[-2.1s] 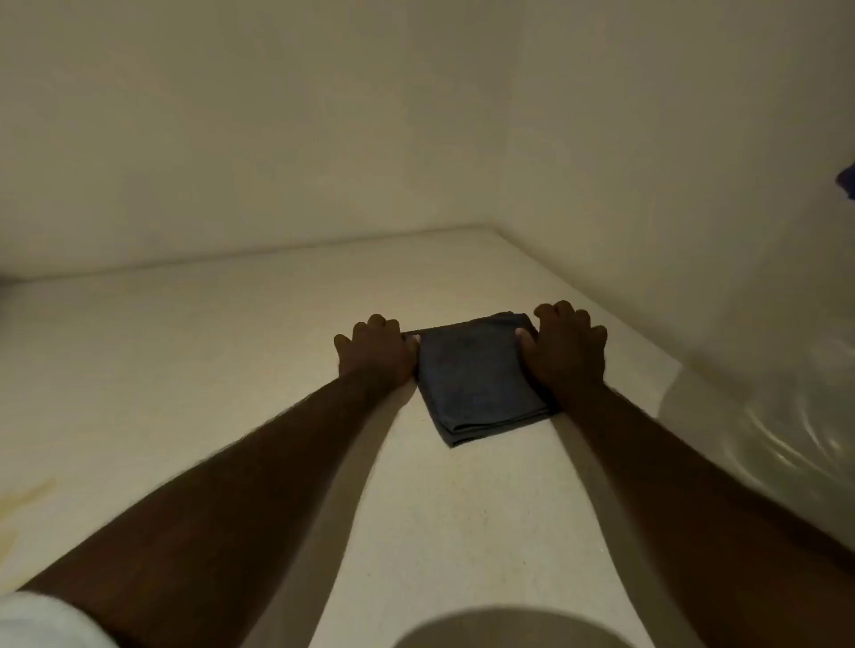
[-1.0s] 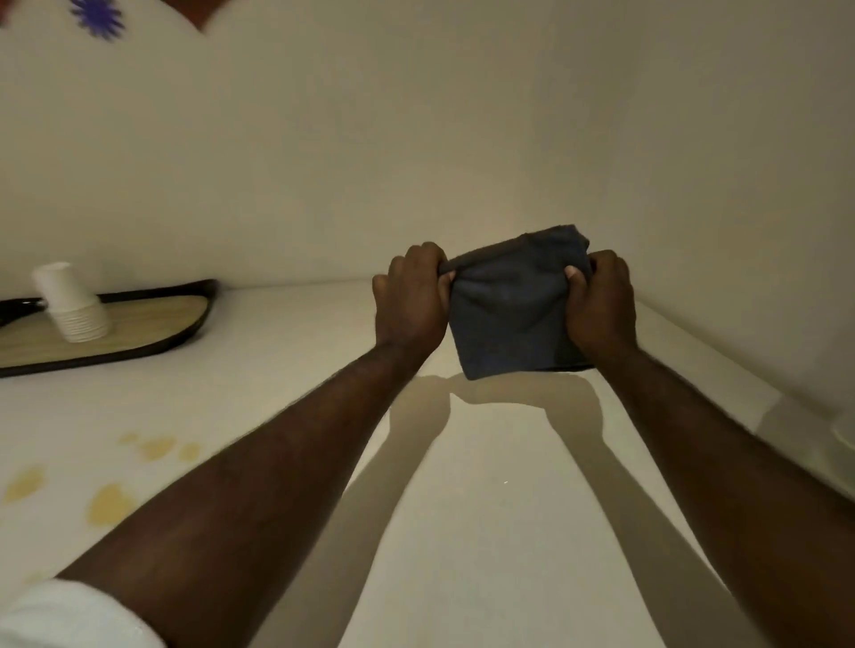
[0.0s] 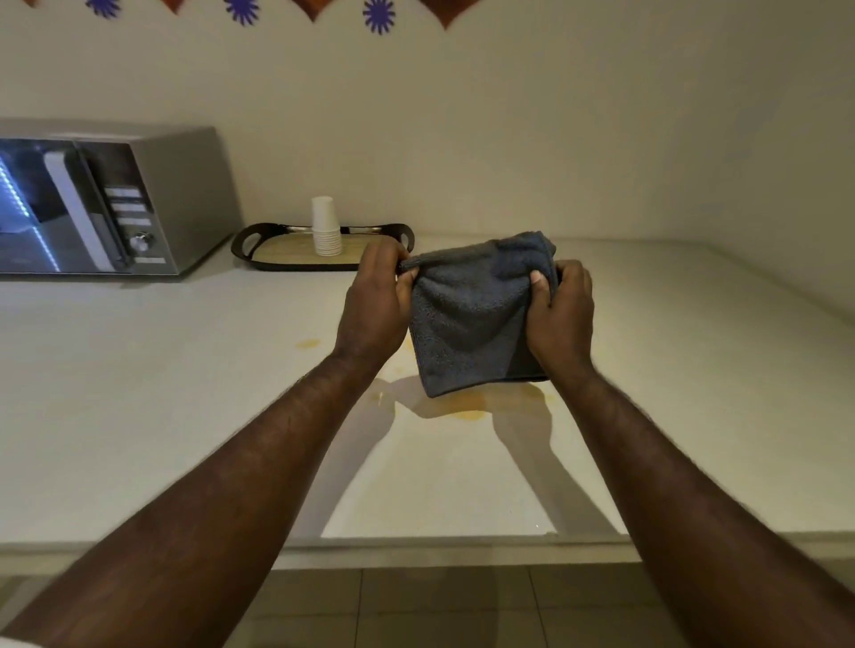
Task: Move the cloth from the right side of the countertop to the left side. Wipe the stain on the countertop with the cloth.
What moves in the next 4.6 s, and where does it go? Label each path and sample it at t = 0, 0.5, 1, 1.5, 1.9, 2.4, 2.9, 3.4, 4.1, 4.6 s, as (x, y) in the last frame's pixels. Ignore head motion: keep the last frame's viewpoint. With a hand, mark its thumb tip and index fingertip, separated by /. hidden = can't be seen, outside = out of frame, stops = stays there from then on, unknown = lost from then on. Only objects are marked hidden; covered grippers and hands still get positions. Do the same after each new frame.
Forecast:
folded dark gray cloth: (478, 315) (488, 370) (477, 390) (499, 382) (478, 374) (438, 373) (367, 378) (351, 363) (390, 317) (374, 314)
left hand: (408, 271)/(407, 268) (421, 322)/(422, 322) (422, 351)/(423, 353) (330, 330)/(321, 328) (242, 359)/(232, 352) (243, 357)/(233, 350) (244, 351)/(235, 349) (231, 347)/(226, 347) (236, 350)/(228, 345) (237, 351)/(228, 349)
right hand: (541, 276)/(545, 282) (540, 328)/(544, 336) (512, 356)/(524, 351) (451, 386)/(465, 350) (426, 373)/(445, 342) (388, 375)/(412, 344) (311, 380)/(341, 346) (300, 362)/(334, 336) (346, 314)/(375, 300) (328, 313)/(357, 298)

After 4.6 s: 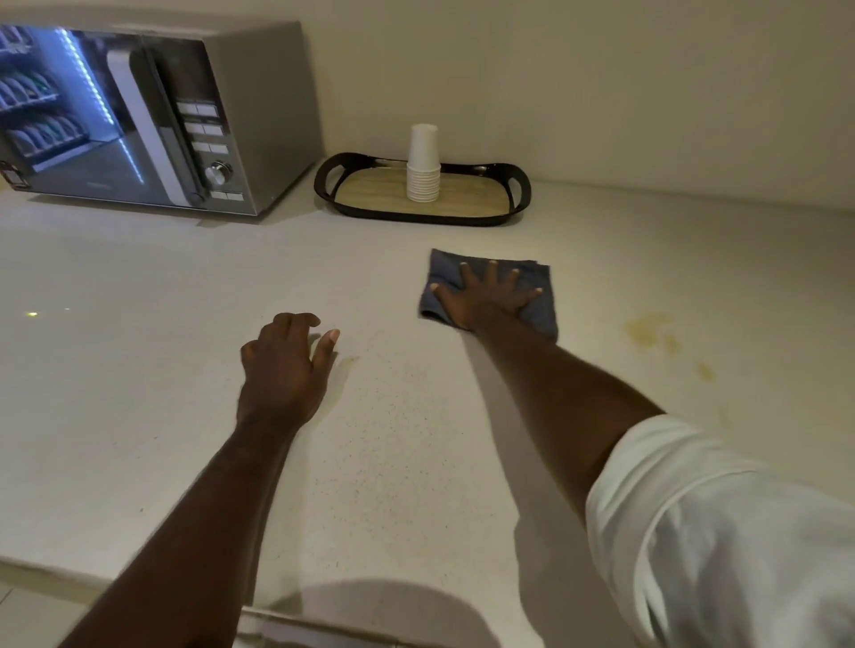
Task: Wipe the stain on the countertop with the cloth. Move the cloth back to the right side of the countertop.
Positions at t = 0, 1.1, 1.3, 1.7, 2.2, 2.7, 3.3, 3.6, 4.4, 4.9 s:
folded dark gray cloth: (489, 294) (697, 353) (709, 379) (573, 356) (806, 446) (550, 423) (537, 414) (535, 413) (648, 340) outside
left hand: (330, 337)/(318, 329) (360, 351)/(322, 307) (361, 352)/(322, 308) (363, 356)/(322, 311) (365, 353)/(323, 311) (365, 358)/(331, 317) (455, 342)/(438, 325) (477, 354)/(457, 341) (580, 250)/(576, 245) outside
right hand: (433, 288)/(465, 267) (629, 330)/(663, 311) (640, 353)/(675, 331) (513, 352)/(539, 318) (716, 409)/(751, 383) (476, 421)/(513, 368) (591, 360)/(613, 351) (581, 373)/(607, 367) (768, 294)/(775, 299) outside

